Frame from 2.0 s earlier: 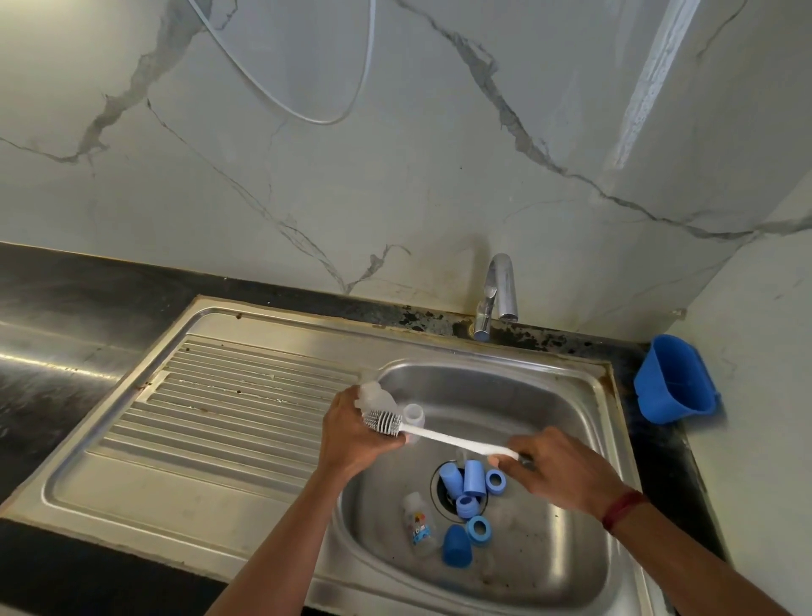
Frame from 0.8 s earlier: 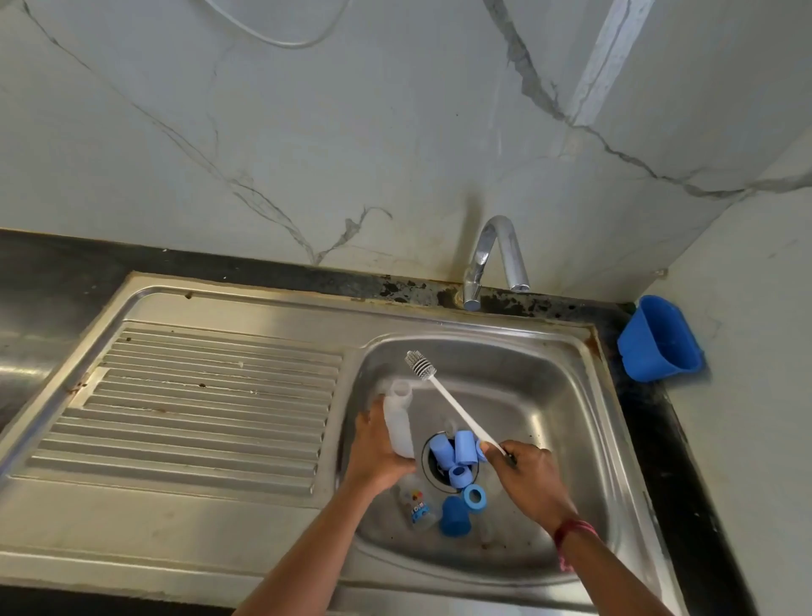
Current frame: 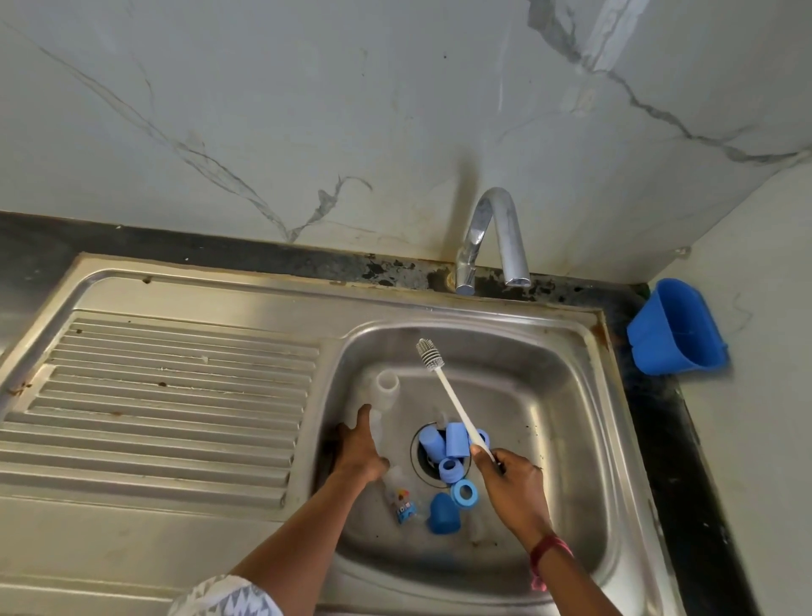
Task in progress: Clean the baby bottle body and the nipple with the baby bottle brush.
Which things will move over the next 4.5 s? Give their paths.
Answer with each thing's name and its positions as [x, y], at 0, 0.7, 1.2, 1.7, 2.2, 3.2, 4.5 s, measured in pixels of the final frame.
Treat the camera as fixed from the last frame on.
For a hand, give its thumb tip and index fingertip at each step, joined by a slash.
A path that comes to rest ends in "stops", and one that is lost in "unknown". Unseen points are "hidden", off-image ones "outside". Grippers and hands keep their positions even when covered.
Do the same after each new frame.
white bottle brush: [458, 405] [460, 415] [464, 426] [473, 421] [449, 415] [439, 420] [416, 424]
plain clear baby bottle: [369, 429] [375, 430] [401, 443] stops
baby bottle with cartoon print: [401, 498] [401, 498] [412, 494] [423, 489] [369, 395] [333, 370] [350, 373]
left hand: [388, 463]/[365, 401] [376, 445]/[356, 395] [425, 488]/[391, 485] [446, 479]/[404, 470] [376, 400]/[350, 396] [316, 354]/[308, 357] [327, 354]/[330, 348]
right hand: [477, 449]/[496, 484] [474, 453]/[492, 488] [479, 466]/[499, 502] [494, 461]/[510, 496] [485, 449]/[513, 485] [484, 452]/[514, 480] [452, 457]/[479, 491]

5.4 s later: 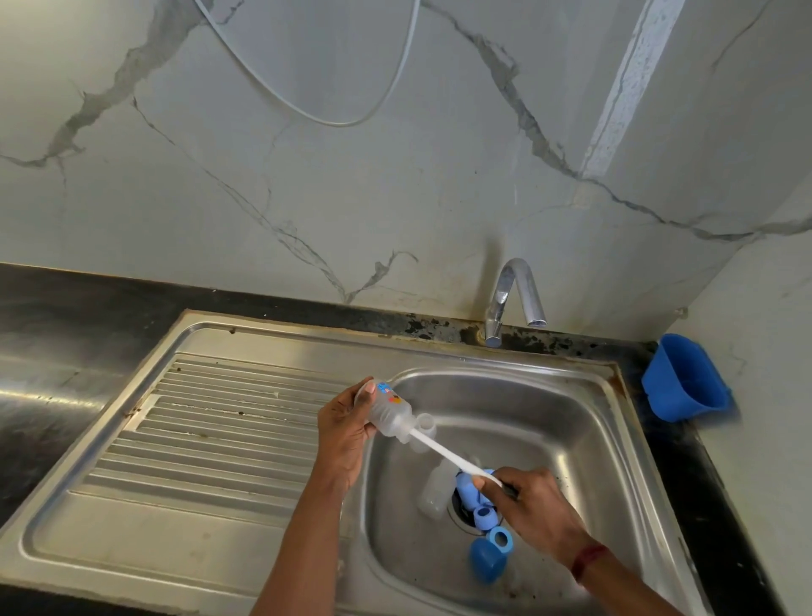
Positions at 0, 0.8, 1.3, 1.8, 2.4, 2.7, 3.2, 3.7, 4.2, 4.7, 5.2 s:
white bottle brush: [444, 451] [448, 463] [447, 452] [452, 450] [457, 452] [458, 452] [460, 454] [463, 432] [460, 432] [464, 436] [463, 446]
baby bottle with cartoon print: [387, 410] [393, 410] [393, 402] [379, 408] [361, 402] [364, 400] [366, 401] [365, 401] [384, 409] [391, 412] [378, 393]
left hand: [383, 391]/[384, 385] [392, 383]/[381, 378] [383, 391]/[374, 377] [365, 388]/[361, 387] [346, 384]/[339, 383] [350, 383]/[344, 381] [351, 385]/[347, 383] [351, 388]/[335, 378] [385, 407]/[368, 383] [384, 411]/[374, 384] [366, 392]/[365, 382]
right hand: [481, 479]/[509, 507] [485, 489]/[516, 521] [477, 484]/[489, 522] [494, 478]/[524, 509] [502, 483]/[523, 506] [496, 484]/[526, 517] [500, 483]/[532, 515] [500, 470]/[530, 502] [488, 464]/[523, 497] [495, 467]/[528, 498] [492, 477]/[528, 510]

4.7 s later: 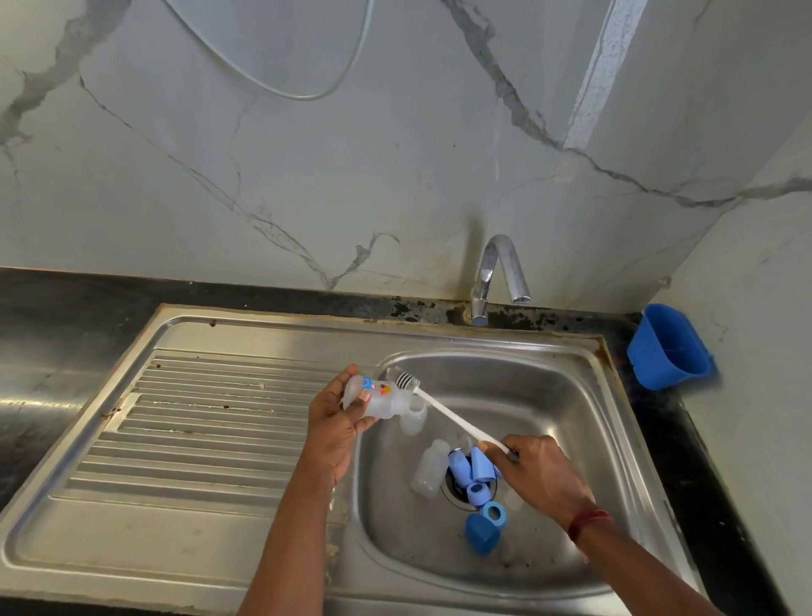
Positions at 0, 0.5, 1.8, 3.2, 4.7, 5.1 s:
white bottle brush: [453, 417] [452, 426] [454, 414] [455, 409] [466, 417] [452, 435]
baby bottle with cartoon print: [378, 398] [364, 379] [376, 377] [406, 394] [393, 387] [398, 385]
left hand: [371, 397]/[360, 371] [350, 379]/[350, 368] [368, 372]/[367, 379] [411, 399]/[396, 371] [412, 417]/[382, 355] [415, 423]/[386, 356]
right hand: [485, 445]/[518, 473] [482, 455]/[519, 485] [481, 452]/[504, 482] [483, 448]/[508, 480] [500, 453]/[532, 482] [490, 464]/[526, 492]

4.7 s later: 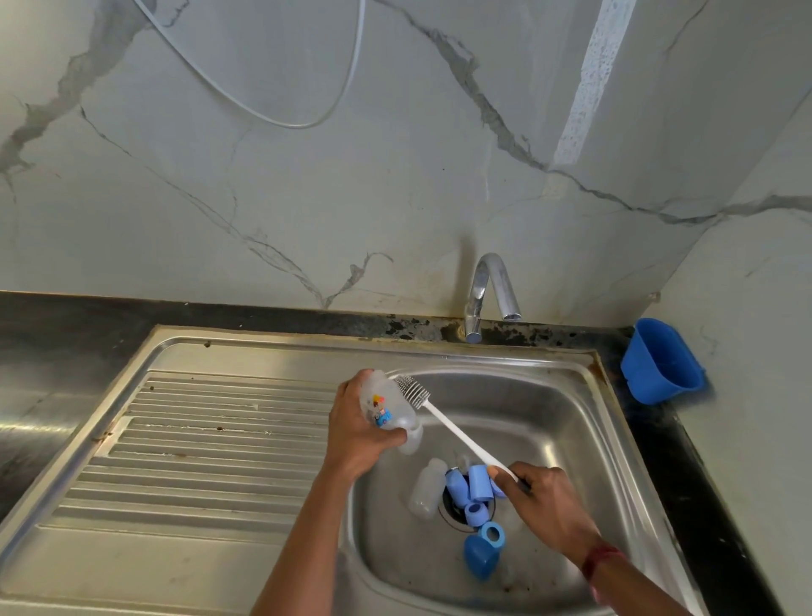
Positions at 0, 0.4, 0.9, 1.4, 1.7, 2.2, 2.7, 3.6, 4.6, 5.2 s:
white bottle brush: [461, 434] [447, 454] [453, 446] [445, 451] [441, 452] [445, 457] [458, 423] [452, 430] [467, 431] [480, 462]
baby bottle with cartoon print: [387, 405] [392, 404] [395, 401] [404, 404] [401, 397] [389, 385] [387, 402] [390, 424] [406, 425] [407, 507]
left hand: [406, 435]/[376, 373] [409, 442]/[380, 374] [416, 429]/[380, 375] [421, 430]/[390, 383] [417, 416]/[388, 383] [404, 396]/[377, 376] [407, 425]/[370, 376] [406, 444]/[372, 398] [414, 429]/[404, 416] [398, 535]/[405, 474]
right hand: [496, 471]/[528, 500] [486, 483]/[523, 511] [493, 482]/[530, 508] [485, 486]/[521, 515] [484, 484]/[509, 510] [479, 484]/[508, 510] [490, 456]/[524, 485] [494, 446]/[524, 463] [504, 460]/[543, 485] [508, 498]/[544, 532]

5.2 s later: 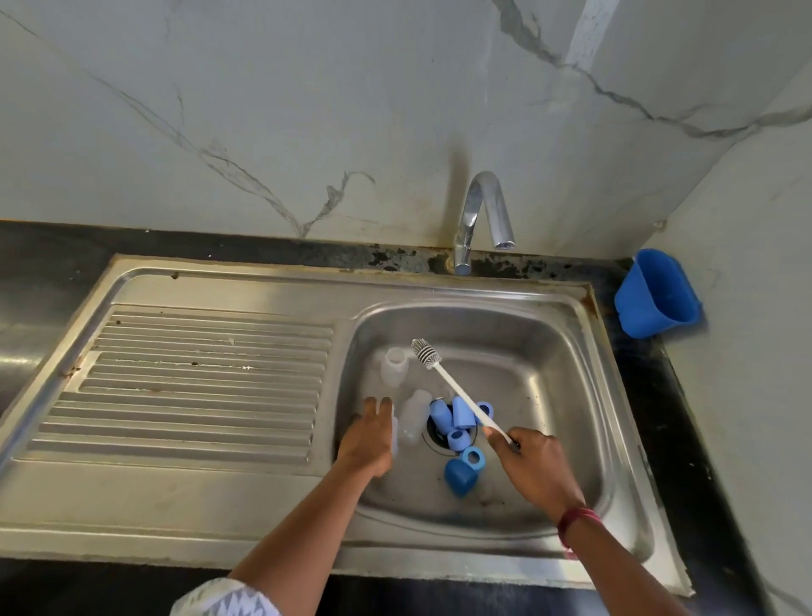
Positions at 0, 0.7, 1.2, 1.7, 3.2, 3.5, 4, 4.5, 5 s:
white bottle brush: [463, 395] [472, 382] [484, 376] [488, 378] [455, 394] [438, 394] [432, 390] [416, 403] [409, 395]
clear bottle nipple: [448, 392] [448, 392] [448, 392] hidden [392, 345] [373, 344] [365, 342] [358, 347] [345, 353]
left hand: [380, 461]/[388, 405] [382, 425]/[386, 387] [428, 406]/[425, 386] [450, 380]/[445, 382] [397, 333]/[397, 341] [375, 331]/[377, 341] [368, 331]/[363, 344] [363, 340]/[364, 340] [349, 347]/[351, 347]
right hand: [489, 429]/[522, 460] [495, 406]/[524, 433] [508, 406]/[532, 435] [508, 408]/[527, 434] [490, 429]/[512, 461] [472, 431]/[492, 454] [470, 456]/[484, 441] [448, 439]/[457, 464] [441, 444]/[465, 451]

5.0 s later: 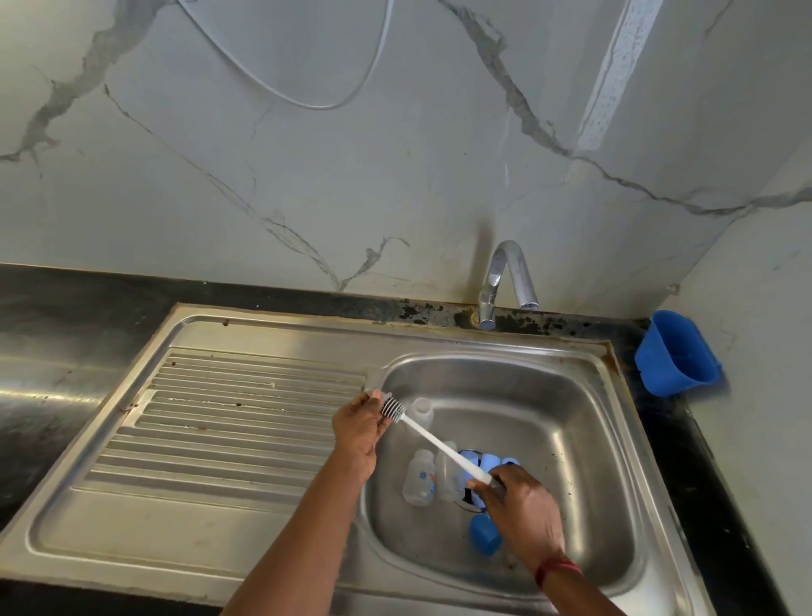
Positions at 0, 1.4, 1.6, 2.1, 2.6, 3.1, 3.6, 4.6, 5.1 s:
white bottle brush: [439, 443] [435, 448] [434, 450] [433, 445] [441, 445] [452, 442] [448, 449] [454, 433] [455, 431]
clear bottle nipple: [378, 400] [368, 401] [370, 399] [367, 388] [345, 396] [387, 417] [378, 412] [402, 416] [401, 408]
left hand: [384, 395]/[385, 395] [372, 403]/[373, 394] [373, 399]/[374, 392] [366, 385]/[369, 382] [347, 388]/[346, 389] [381, 397]/[378, 412] [381, 403]/[370, 416] [403, 417]/[406, 418] [389, 412]/[393, 412]
right hand: [470, 495]/[494, 502] [467, 485]/[482, 490] [471, 484]/[481, 508] [474, 469]/[476, 505] [481, 467]/[497, 486] [494, 478]/[514, 503] [493, 485]/[510, 510] [493, 468]/[506, 486] [498, 469]/[506, 476]

